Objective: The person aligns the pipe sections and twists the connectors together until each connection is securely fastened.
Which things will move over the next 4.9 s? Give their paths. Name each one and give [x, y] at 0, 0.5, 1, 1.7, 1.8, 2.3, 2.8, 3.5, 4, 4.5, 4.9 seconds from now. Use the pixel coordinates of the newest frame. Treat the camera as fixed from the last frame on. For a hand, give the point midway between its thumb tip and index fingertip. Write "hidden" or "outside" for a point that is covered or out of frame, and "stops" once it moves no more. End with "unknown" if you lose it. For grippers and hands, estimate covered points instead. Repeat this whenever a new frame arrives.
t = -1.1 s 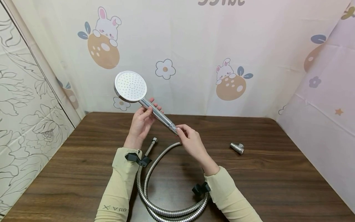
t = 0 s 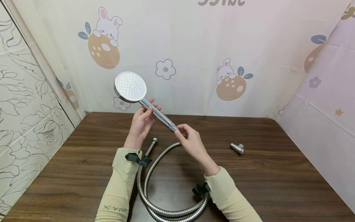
chrome shower head with white face: [138, 96] [139, 96] [139, 96] [143, 96] [143, 96] [148, 100] [152, 103] [155, 107] [156, 110] [158, 113] [160, 114]
left hand: [157, 103] [158, 102] [158, 103] [159, 106] [160, 107] [163, 111] [164, 114] [167, 117] [169, 120] [171, 123] [173, 125]
right hand: [180, 131] [181, 131] [180, 132] [181, 135] [183, 134] [184, 139] [186, 141] [187, 144] [188, 144] stops

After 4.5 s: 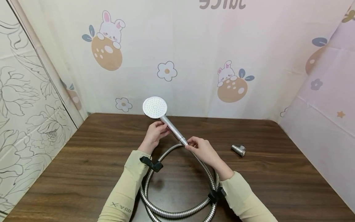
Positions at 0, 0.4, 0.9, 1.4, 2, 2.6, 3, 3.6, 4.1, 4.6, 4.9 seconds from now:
chrome shower head with white face: [160, 114] [161, 116] [162, 118] [163, 121] [164, 122] [164, 124] [164, 125] stops
left hand: [172, 124] [174, 126] [175, 130] [176, 133] [177, 133] [178, 135] [178, 136] [179, 136] [179, 136] [176, 133] [177, 133]
right hand: [191, 146] [191, 147] [192, 148] [191, 149] [191, 150] [191, 150] [191, 150] [191, 151] [192, 151] [196, 150] [198, 149]

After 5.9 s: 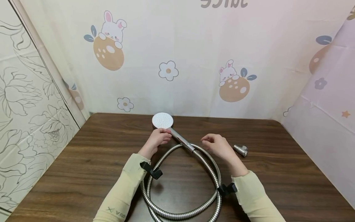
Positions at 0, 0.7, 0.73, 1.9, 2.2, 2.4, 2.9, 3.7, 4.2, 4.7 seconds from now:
left hand: [176, 134] [171, 134] [171, 134] [165, 135] [164, 135] [163, 136] [162, 139] [163, 143] stops
right hand: [208, 142] [215, 140] [215, 140] [228, 144] [231, 145] [232, 144] [240, 139] [248, 142] [248, 148] [249, 151]

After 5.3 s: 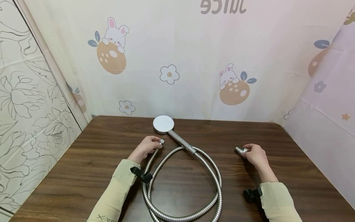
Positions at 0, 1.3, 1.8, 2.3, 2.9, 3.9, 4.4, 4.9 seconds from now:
small metal elbow connector: [241, 151] [239, 145] [237, 142] [234, 141] [230, 140] [225, 136] [222, 135] [219, 133]
left hand: [167, 144] [170, 142] [173, 141] [174, 140] [174, 139] [176, 137] stops
right hand: [250, 151] [247, 146] [247, 141] [244, 138] [238, 137] [232, 132] [229, 133] [226, 131]

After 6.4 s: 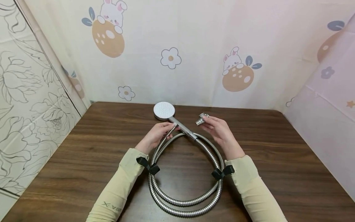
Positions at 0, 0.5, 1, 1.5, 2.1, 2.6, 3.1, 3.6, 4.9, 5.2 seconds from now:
small metal elbow connector: [201, 120] [195, 118] [189, 119] [185, 119] [184, 118] [184, 119] [184, 121] stops
right hand: [209, 118] [202, 116] [196, 117] [192, 118] [191, 117] [191, 117] [191, 119] [190, 120] stops

